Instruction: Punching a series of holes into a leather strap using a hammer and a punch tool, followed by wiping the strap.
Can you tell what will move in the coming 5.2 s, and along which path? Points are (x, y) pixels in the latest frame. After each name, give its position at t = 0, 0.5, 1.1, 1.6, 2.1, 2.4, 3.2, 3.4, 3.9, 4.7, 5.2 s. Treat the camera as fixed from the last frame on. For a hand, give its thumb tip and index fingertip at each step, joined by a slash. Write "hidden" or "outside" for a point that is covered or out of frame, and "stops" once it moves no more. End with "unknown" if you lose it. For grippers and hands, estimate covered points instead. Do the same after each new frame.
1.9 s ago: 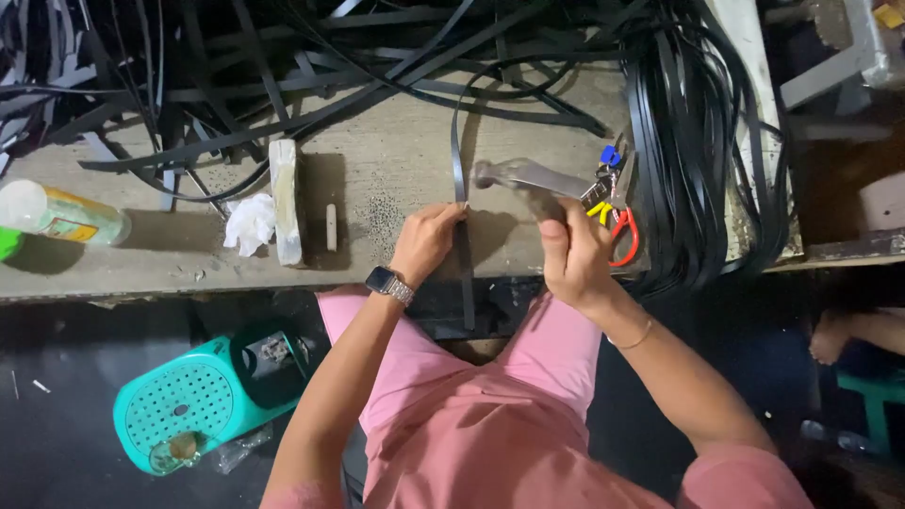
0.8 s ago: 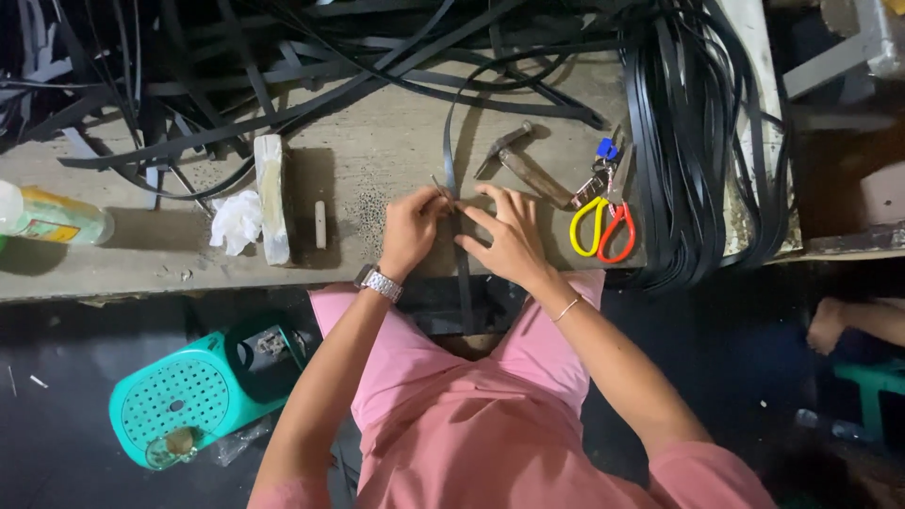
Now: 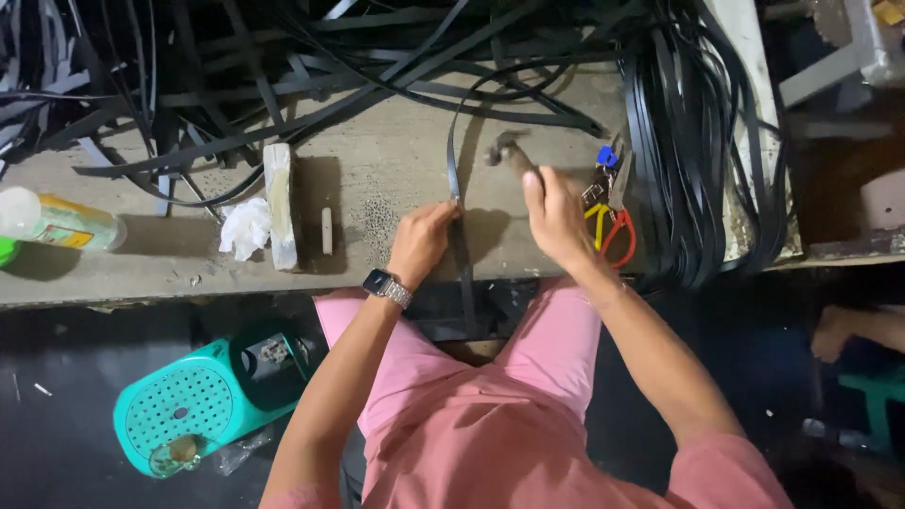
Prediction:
hammer with wooden handle: (522, 165) (493, 202) (525, 176) (525, 176) (525, 176) (524, 167) (526, 170) (534, 173) stops
thin metal hole punch: (457, 202) (458, 205) (454, 201) (442, 192) (449, 197) (453, 198) (457, 199) (457, 200) (431, 185) (447, 194) (450, 195)
left hand: (445, 213)/(456, 212) (449, 215)/(457, 216) (451, 207)/(453, 208) (444, 197)/(449, 203) (443, 208)/(451, 212) (443, 209)/(453, 215) (446, 212)/(454, 212) (445, 210)/(455, 213) (437, 193)/(442, 194) (450, 201)/(455, 205) (445, 206)/(456, 209)
right hand: (529, 180)/(529, 181) (503, 218)/(508, 209) (462, 229)/(462, 202) (461, 241)/(460, 214) (499, 204)/(504, 178) (526, 183)/(533, 181) (525, 184)/(539, 171) (504, 197)/(512, 165) (459, 242)/(461, 205) stops

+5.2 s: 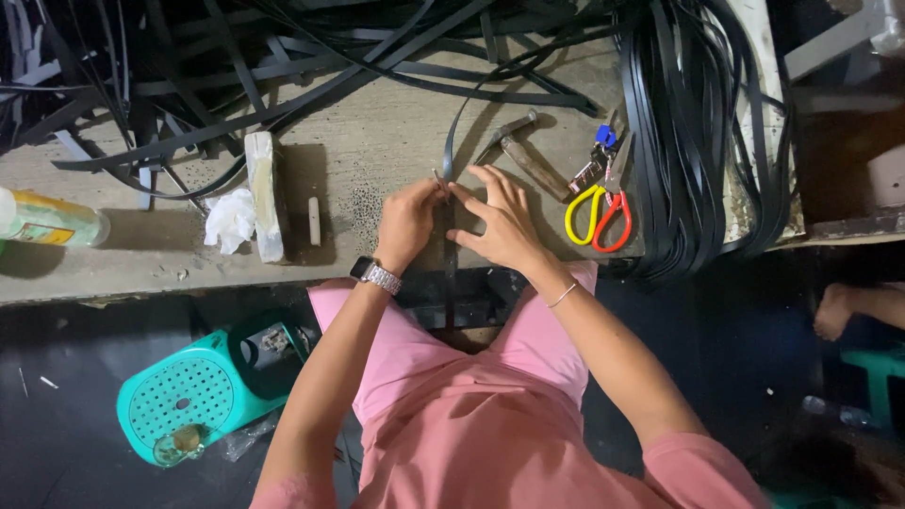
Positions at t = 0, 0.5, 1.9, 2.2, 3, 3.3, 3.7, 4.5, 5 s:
hammer with wooden handle: (527, 160) (527, 160) (520, 155) (506, 172) (518, 151) (527, 156) (527, 156) (527, 156) (510, 157)
right hand: (447, 236)/(448, 187) (446, 237)/(448, 187) (524, 176)/(539, 160) (519, 195)/(524, 195) (519, 171)/(527, 155) (450, 221)/(455, 188) (452, 234)/(459, 203) (457, 226)/(462, 198) (505, 180)/(516, 169)

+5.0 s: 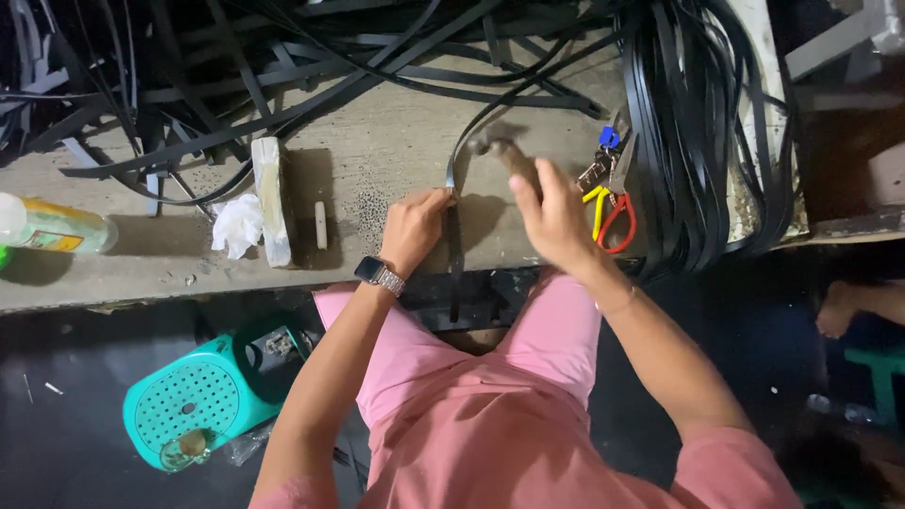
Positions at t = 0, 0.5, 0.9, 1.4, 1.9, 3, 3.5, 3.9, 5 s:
hammer with wooden handle: (516, 161) (486, 190) (526, 145) (537, 158) (537, 158) (527, 139) (479, 185) (517, 153) (522, 163)
thin metal hole punch: (451, 189) (452, 190) (444, 176) (425, 169) (441, 177) (450, 184) (452, 185) (450, 183) (443, 178)
black leather strap: (461, 140) (461, 138) (464, 131) (467, 133) (471, 134) (470, 133) (473, 134) (476, 131) (480, 139)
left hand: (439, 200)/(449, 199) (442, 200)/(449, 204) (443, 193)/(447, 193) (434, 177)/(438, 182) (442, 184)/(447, 187) (445, 193)/(446, 200) (446, 195)/(446, 202) (445, 191)/(446, 198) (447, 185)/(449, 190)
right hand: (511, 184)/(522, 172) (491, 209)/(500, 197) (512, 179)/(522, 144) (451, 228)/(462, 192) (452, 230)/(455, 184) (525, 163)/(539, 150) (478, 203)/(484, 188) (514, 174)/(523, 151) (455, 233)/(463, 200)

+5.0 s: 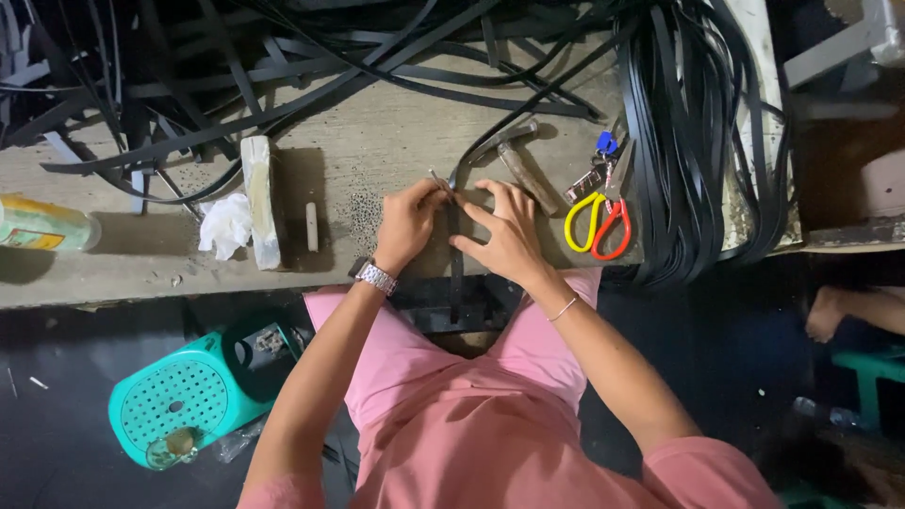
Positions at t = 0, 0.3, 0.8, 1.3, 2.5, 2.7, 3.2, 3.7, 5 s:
hammer with wooden handle: (519, 167) (519, 167) (519, 167) (519, 167) (492, 186) (524, 168) (533, 181) stops
thin metal hole punch: (440, 182) (441, 182) (441, 182) (442, 183) (453, 187) (451, 185) (365, 143) (341, 181) (341, 181)
black leather strap: (478, 143) (479, 143) (483, 141) (483, 141) (490, 134) (485, 139) (485, 132) (481, 138) (529, 198)
left hand: (443, 189)/(446, 194) (443, 189)/(448, 193) (442, 191)/(448, 195) (440, 194)/(447, 197) (444, 198)/(451, 201) (447, 198)/(450, 196) (378, 147)/(390, 159) (448, 281)/(426, 297) (462, 330)/(460, 303)
right hand: (451, 238)/(460, 205) (450, 237)/(458, 204) (453, 239)/(458, 201) (454, 240)/(459, 201) (495, 208)/(505, 214) (521, 189)/(538, 181) (451, 227)/(460, 194) (470, 221)/(461, 197) (513, 233)/(495, 212)

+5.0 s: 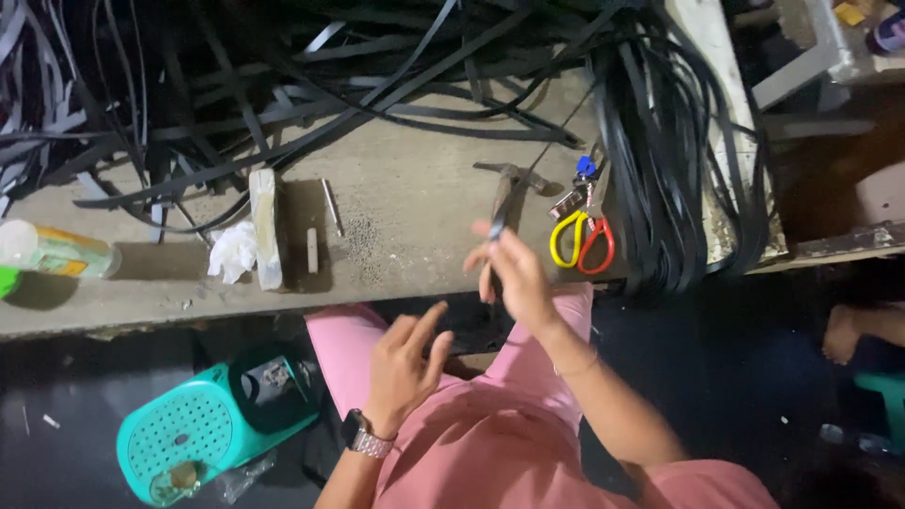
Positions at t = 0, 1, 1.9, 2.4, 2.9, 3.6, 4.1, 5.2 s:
black leather strap: (506, 212) (523, 142) hidden hidden hidden hidden hidden hidden
black leather strap: hidden hidden hidden hidden (676, 183) (693, 235) (649, 312) (657, 195)
left hand: (446, 336)/(444, 311) (271, 66)/(235, 75) (565, 263)/(582, 254) (589, 287)/(593, 287) (591, 290)/(593, 289) (600, 298)/(597, 298) (638, 356)/(624, 363) (538, 341)/(525, 357)
right hand: (493, 245)/(477, 227) (774, 178)/(773, 219) (660, 264)/(677, 254) (658, 263)/(670, 257) (673, 271)/(683, 266) (726, 317)/(695, 326) (645, 263)/(628, 278) (816, 4)/(782, 23)

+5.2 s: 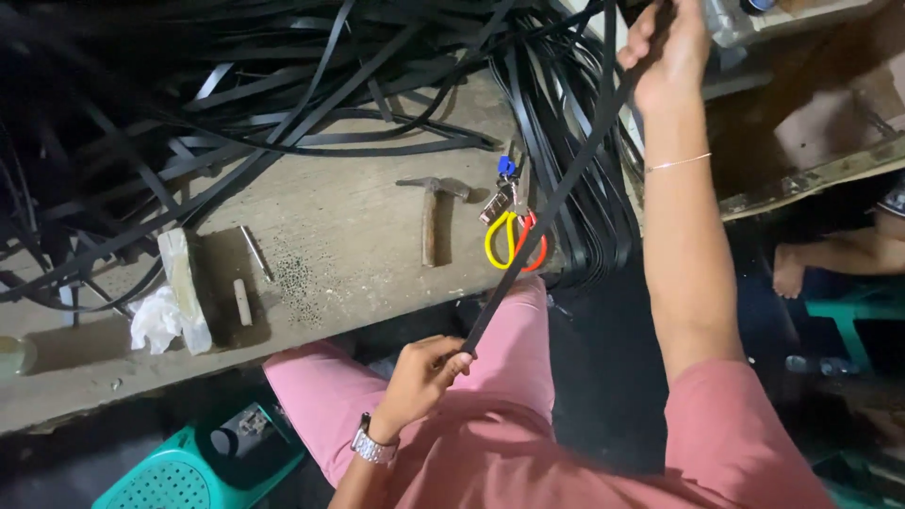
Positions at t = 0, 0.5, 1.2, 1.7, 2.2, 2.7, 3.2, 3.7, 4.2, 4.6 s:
thin metal hole punch: (257, 253) (257, 253) (257, 253) (257, 253) (257, 253) (253, 232) (315, 242) (358, 266) stops
black leather strap: (563, 191) (577, 169) (334, 174) (337, 182) (345, 187) stops
left hand: (473, 356)/(465, 373) (481, 377)/(465, 390) (379, 288)/(386, 291) (395, 329)/(388, 324) (322, 308)/(319, 305) (253, 253)/(248, 247) (330, 250)/(331, 245) (360, 261)/(367, 257) (365, 259)/(371, 256) (368, 259)/(373, 257)

